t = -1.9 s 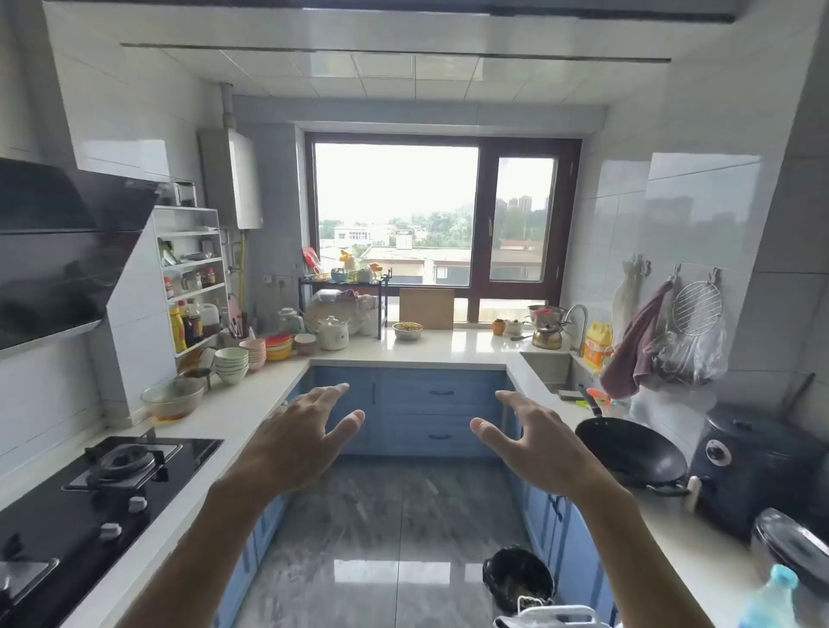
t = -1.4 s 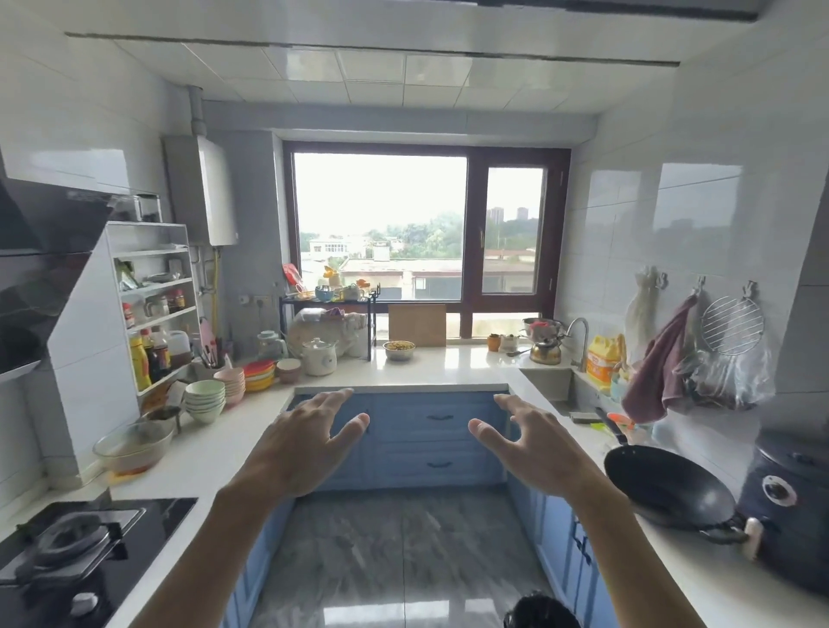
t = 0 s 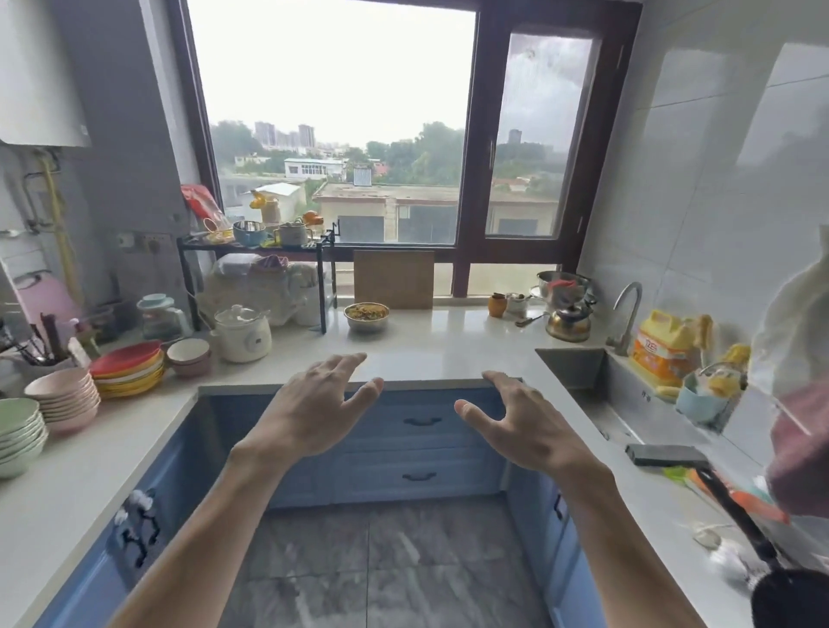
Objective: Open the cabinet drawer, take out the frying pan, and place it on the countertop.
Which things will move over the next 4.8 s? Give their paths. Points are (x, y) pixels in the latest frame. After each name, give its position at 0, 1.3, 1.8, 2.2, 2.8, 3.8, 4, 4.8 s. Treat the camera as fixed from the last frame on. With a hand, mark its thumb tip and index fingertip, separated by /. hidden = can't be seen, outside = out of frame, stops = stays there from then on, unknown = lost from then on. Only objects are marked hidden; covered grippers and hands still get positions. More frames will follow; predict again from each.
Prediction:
blue cabinet drawer with wire rack: (422, 421) (422, 421) (422, 421) (423, 422) (425, 435) (432, 479) (432, 484) (443, 473)
left hand: (379, 373)/(365, 346) (432, 384)/(424, 395) (422, 426)/(416, 432) (421, 424)/(417, 430) (423, 442)/(420, 446) (430, 492)/(423, 498) (433, 494)/(427, 502) (447, 450)/(439, 452)
right hand: (458, 399)/(484, 365) (442, 390)/(444, 399) (429, 425)/(432, 433) (429, 424)/(431, 428) (432, 442)/(434, 444) (439, 483)/(446, 496) (440, 489)/(448, 502) (451, 455)/(452, 456)

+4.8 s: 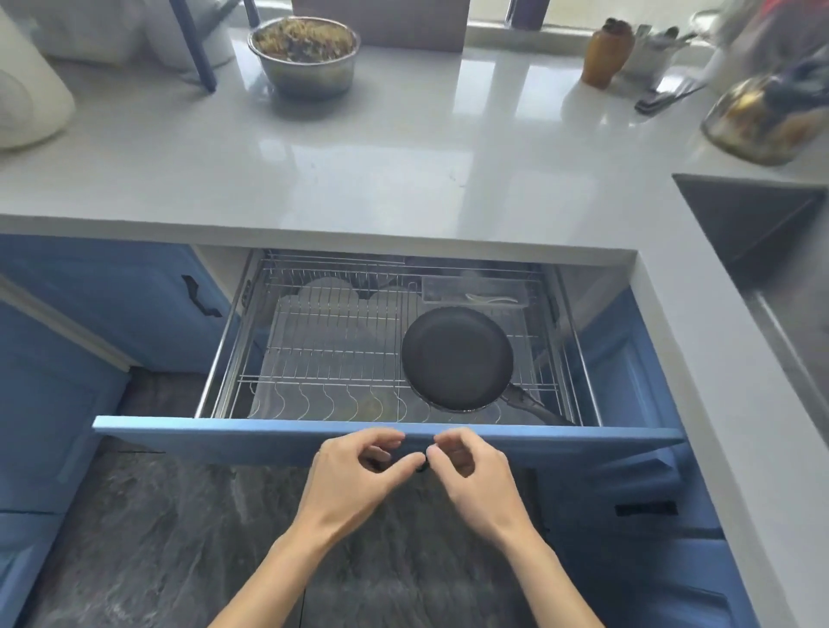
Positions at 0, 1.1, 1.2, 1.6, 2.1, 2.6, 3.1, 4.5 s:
black frying pan: (456, 359) (456, 363) (456, 363) (455, 366) (445, 347) (423, 334) (412, 287) (465, 165)
left hand: (420, 457)/(404, 440) (415, 361)/(395, 344) (419, 364)/(400, 345) (409, 375)/(402, 346) (395, 356)/(388, 324) (363, 350)/(361, 315) (330, 304)/(321, 259) (410, 163)/(404, 144)
right hand: (432, 451)/(434, 449) (496, 360)/(512, 353) (498, 365)/(511, 356) (501, 376)/(507, 358) (497, 359)/(496, 341) (490, 335)/(474, 318) (507, 285)/(483, 258) (528, 170)/(514, 159)

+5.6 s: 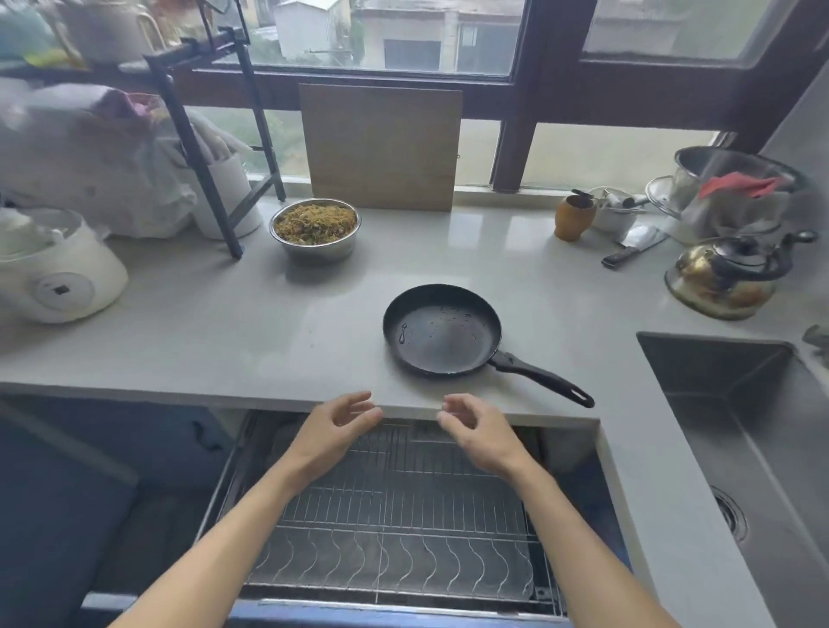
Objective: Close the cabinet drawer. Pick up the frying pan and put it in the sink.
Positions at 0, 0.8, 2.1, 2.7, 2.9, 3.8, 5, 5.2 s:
blue cabinet drawer with wire rack: (382, 570) (382, 570) (395, 491) (397, 447) (397, 444) (367, 436) hidden hidden
left hand: (380, 406)/(374, 389) outside (378, 515)/(366, 535) (384, 452)/(375, 467) (385, 447)/(376, 462) (345, 402)/(336, 372) (396, 332)/(384, 317) (390, 340)/(390, 323)
right hand: (437, 417)/(443, 404) outside (399, 519)/(403, 537) (401, 455)/(403, 470) (403, 450)/(405, 465) (426, 413)/(445, 406) (491, 348)/(502, 356) (493, 354)/(497, 361)

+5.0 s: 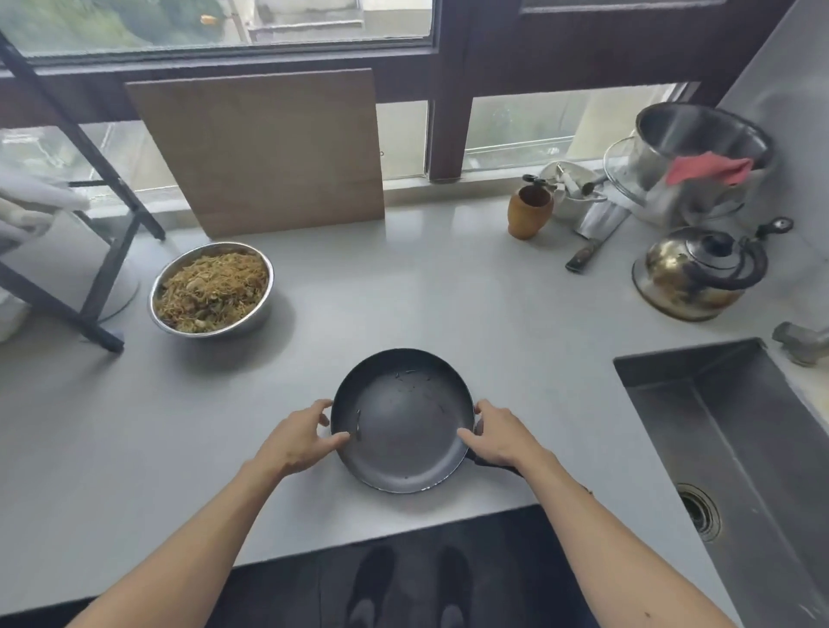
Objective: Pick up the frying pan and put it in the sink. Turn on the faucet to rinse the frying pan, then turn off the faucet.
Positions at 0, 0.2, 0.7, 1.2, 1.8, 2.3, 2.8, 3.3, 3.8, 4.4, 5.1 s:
black frying pan: (403, 420) (402, 420) (469, 391) (715, 449) (751, 453) (682, 459) (664, 462) stops
left hand: (350, 434)/(331, 401) (344, 439)/(340, 405) (401, 387)/(407, 353) (623, 405)/(643, 380) (683, 410)/(698, 392) (634, 423)/(640, 403) (617, 429)/(622, 407) (642, 424)/(636, 400) (827, 352)/(791, 331) (810, 341)/(780, 330) (796, 338)/(779, 332)
right hand: (465, 433)/(476, 427) (467, 438)/(472, 438) (537, 433)/(546, 443) (811, 542)/(810, 557) (810, 524)/(825, 547) (716, 516)/(721, 523) (694, 516)/(703, 523) stops

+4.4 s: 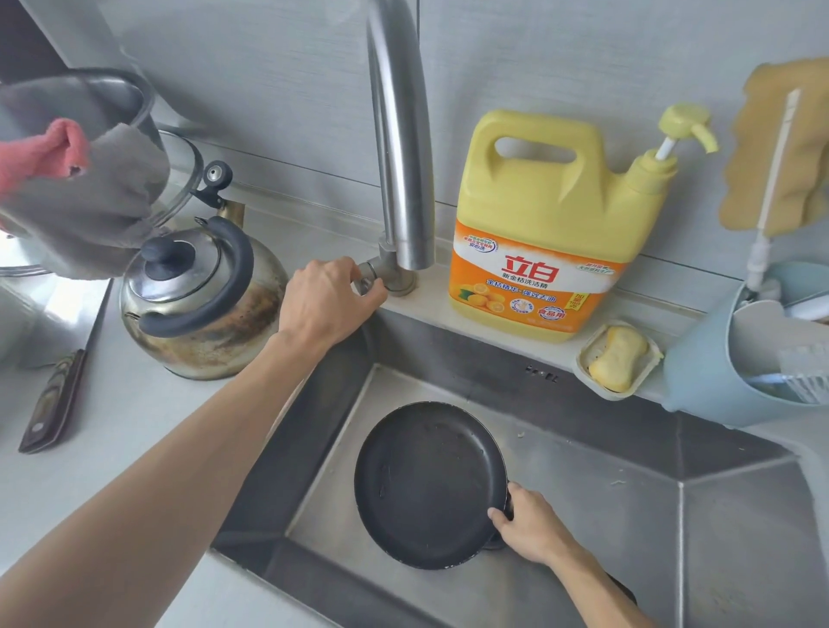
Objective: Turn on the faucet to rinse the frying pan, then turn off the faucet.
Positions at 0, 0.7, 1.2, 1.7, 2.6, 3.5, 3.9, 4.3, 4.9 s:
black frying pan: (430, 484) (430, 485) (431, 484) (444, 488) (426, 472) (455, 469) (458, 464) (427, 452) (463, 468)
left hand: (378, 277)/(352, 283) (367, 282)/(358, 282) (381, 475)/(352, 443) (362, 477)/(373, 447) (345, 430)/(369, 399) (360, 471)/(370, 448) (364, 464)/(376, 440) (329, 452)/(346, 406) (363, 468)/(377, 444)
right hand: (493, 508)/(504, 508) (494, 509)/(502, 510) (500, 506)/(506, 512) (524, 507)/(539, 521) (505, 512)/(511, 527) (539, 506)/(544, 488) (541, 508)/(544, 481) (505, 492)/(505, 468) (544, 516)/(550, 493)

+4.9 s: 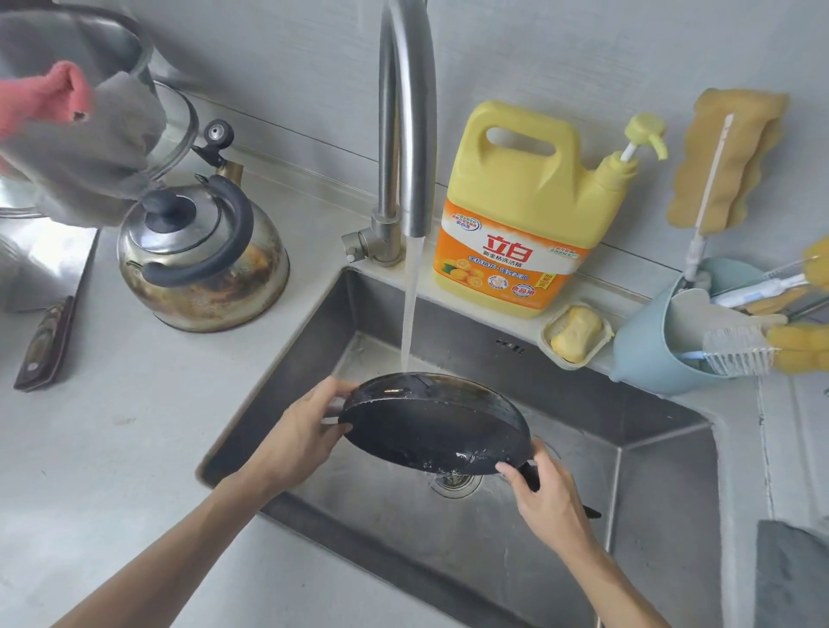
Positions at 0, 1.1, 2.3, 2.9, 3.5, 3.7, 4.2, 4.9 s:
black frying pan: (435, 423) (412, 441) (409, 471) (409, 471) (408, 470) (409, 470) (407, 470) (430, 422)
left hand: (345, 420)/(361, 397) (330, 418)/(348, 382) (359, 408)/(354, 387) (363, 279)/(355, 244) (351, 272)/(357, 253) (366, 332)/(349, 278) (336, 473)/(343, 445) (354, 423)/(369, 391)
right hand: (502, 466)/(509, 448) (484, 468)/(478, 454) (468, 492)/(465, 497) (469, 493)/(469, 498) (467, 491)/(474, 500) (466, 491)/(471, 499) (464, 495)/(466, 491) (492, 460)/(498, 433)

